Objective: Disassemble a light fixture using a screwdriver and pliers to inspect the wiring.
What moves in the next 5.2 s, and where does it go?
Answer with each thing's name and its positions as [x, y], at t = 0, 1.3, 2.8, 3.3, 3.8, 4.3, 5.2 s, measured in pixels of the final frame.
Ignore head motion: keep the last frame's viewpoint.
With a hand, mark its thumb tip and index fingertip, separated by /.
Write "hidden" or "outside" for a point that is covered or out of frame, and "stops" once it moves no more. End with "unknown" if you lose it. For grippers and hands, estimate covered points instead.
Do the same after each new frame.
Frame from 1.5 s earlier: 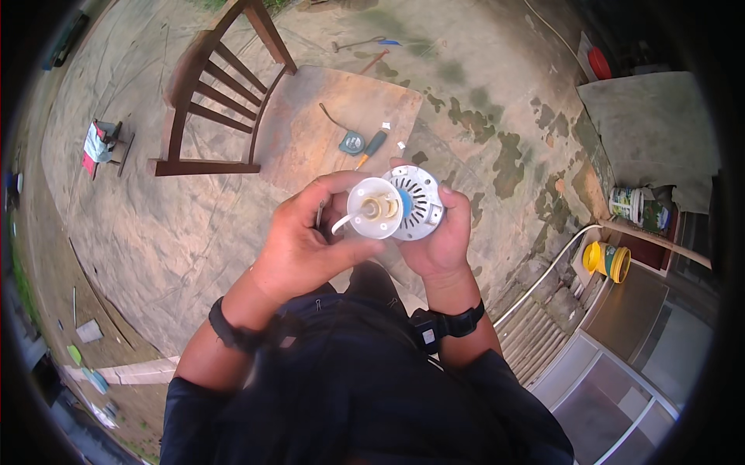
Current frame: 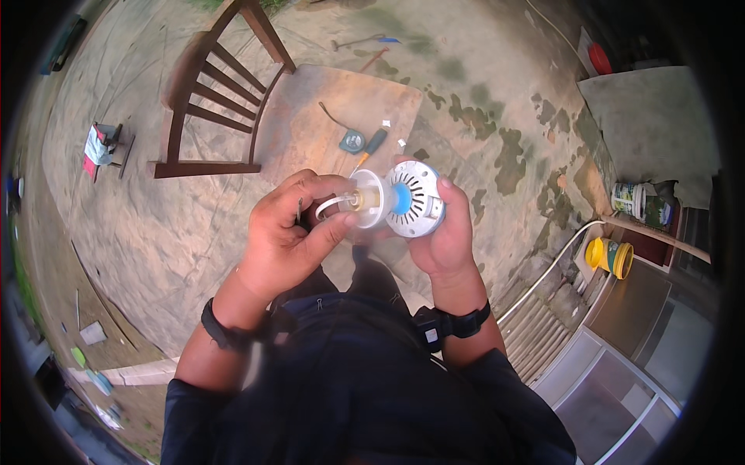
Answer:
white and blue fixture with cord: [396, 199] [375, 202] [411, 186] [408, 183] [409, 181] stops
yellow and gray screwdriver: hidden [287, 211] [329, 244] [345, 236] [347, 233] [349, 227] [347, 222]
left hand: [354, 223]/[352, 191] [327, 213]/[327, 185] [319, 264]/[330, 234] [342, 256]/[352, 225] [345, 249]/[355, 220] [345, 245]/[357, 216] [349, 227]/[342, 203]
right hand: [448, 175]/[402, 159] [397, 196]/[398, 155] [392, 229]/[437, 185] [385, 227]/[439, 179] [386, 224]/[441, 175] [385, 221]/[440, 173] [390, 217]/[440, 173]

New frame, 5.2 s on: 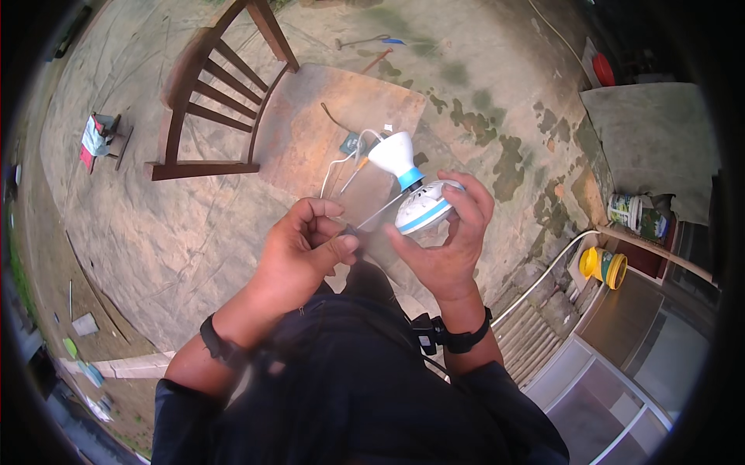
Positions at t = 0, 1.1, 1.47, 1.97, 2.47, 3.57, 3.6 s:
left hand: [351, 238]/[344, 213] [343, 247]/[341, 224] [343, 252]/[340, 230] [342, 248]/[337, 226] [333, 238]/[332, 220] stops

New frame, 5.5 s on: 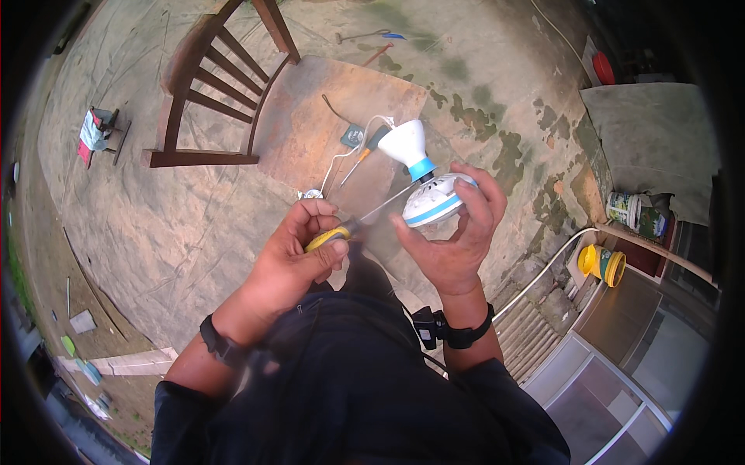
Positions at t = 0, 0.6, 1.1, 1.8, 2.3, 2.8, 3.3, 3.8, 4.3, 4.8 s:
white and blue fixture with cord: hidden [425, 178] [422, 176] [422, 175] [426, 173] [454, 177] [434, 201] [430, 229] [426, 224] [474, 231]
yellow and gray screwdriver: [347, 228] [346, 228] [343, 230] [345, 235] [338, 236] [269, 212] [273, 211] [307, 242] [325, 247] [332, 234]
left hand: [334, 231]/[339, 216] [326, 226]/[329, 208] [333, 241]/[337, 227] [331, 231]/[347, 228] [321, 225]/[340, 234] [257, 209]/[270, 211] [265, 218]/[268, 210] [299, 259]/[295, 237] [314, 255]/[308, 239] [320, 249]/[312, 223]

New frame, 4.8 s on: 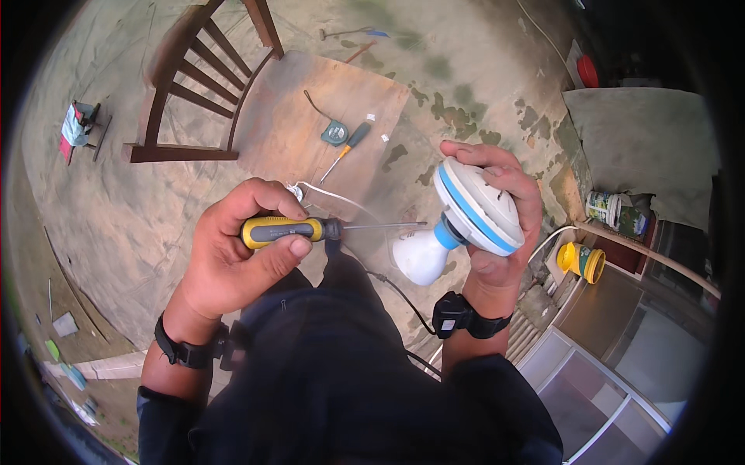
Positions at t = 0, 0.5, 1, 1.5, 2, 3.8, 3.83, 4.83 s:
white and blue fixture with cord: [459, 226] [456, 216] [453, 225] [457, 226] [459, 221] [462, 211] [462, 212] [462, 202]
yellow and gray screwdriver: [314, 229] [320, 216] [317, 214] [318, 215] [322, 210] [319, 203] [320, 204] [332, 203]
left hand: [303, 245]/[294, 218] [319, 228]/[312, 209] [314, 231]/[310, 214] [308, 230]/[308, 211] [314, 225]/[312, 208] [300, 200]/[299, 189] [301, 202]/[300, 191] [316, 208]/[322, 195]
right hand: [460, 264]/[482, 172] [497, 246]/[476, 153] [503, 249]/[469, 163] [532, 267]/[477, 170] [532, 257]/[479, 165] [526, 226]/[468, 147] stops

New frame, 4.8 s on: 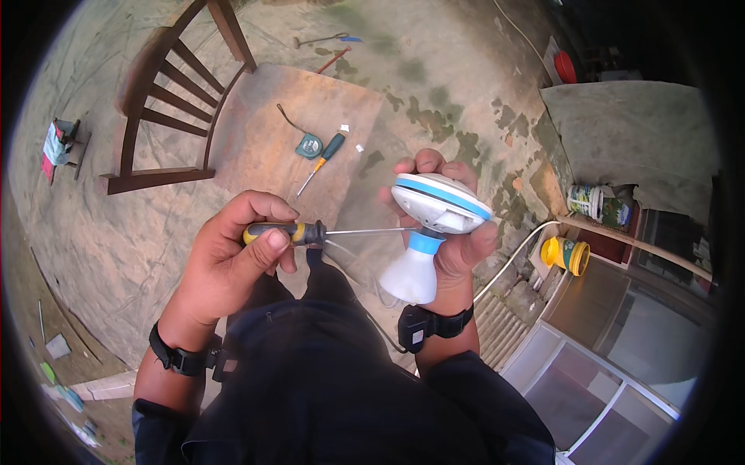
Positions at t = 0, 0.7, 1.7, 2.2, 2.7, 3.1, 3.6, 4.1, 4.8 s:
white and blue fixture with cord: [431, 228] [390, 219] [367, 210] [391, 212] [386, 215] [385, 214] [383, 213] [381, 212] [378, 218]
yellow and gray screwdriver: [303, 234] [303, 219] [302, 262] [251, 211] [279, 232] [278, 227] [284, 224] [283, 220] [293, 211]
left hand: [287, 240]/[293, 226] [331, 246]/[334, 244] [303, 251]/[295, 235] [251, 235]/[235, 208] [279, 237]/[263, 218] [288, 235]/[271, 214] [289, 234]/[275, 215] [290, 231]/[277, 212] [301, 229]/[305, 200]
right hand: [495, 247]/[441, 171] [411, 239]/[407, 164] [390, 229]/[384, 151] [405, 250]/[408, 159] [407, 253]/[400, 162] [400, 252]/[397, 160] [399, 252]/[396, 160] [398, 250]/[393, 159] [394, 252]/[385, 162]

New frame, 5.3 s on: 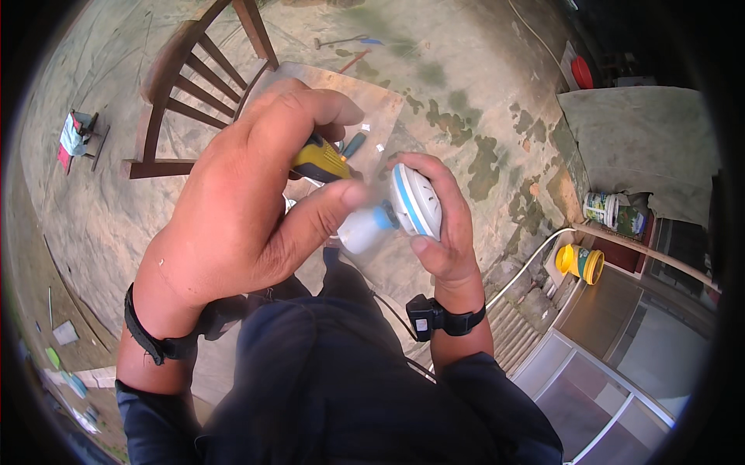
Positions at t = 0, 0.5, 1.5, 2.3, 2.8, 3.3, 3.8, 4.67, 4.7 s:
white and blue fixture with cord: [397, 210] [390, 215] [386, 216] [381, 216] stops
left hand: [347, 192]/[348, 126] [344, 191]/[370, 115] [342, 196]/[371, 111] [335, 188]/[364, 99] [328, 182]/[358, 94] [340, 194]/[358, 100] [346, 192]/[352, 95] [324, 189]/[332, 104] [330, 192]/[335, 107]
right hand: [414, 244]/[406, 156] [408, 243]/[398, 159] [405, 244]/[391, 162] [402, 243]/[386, 160] stops

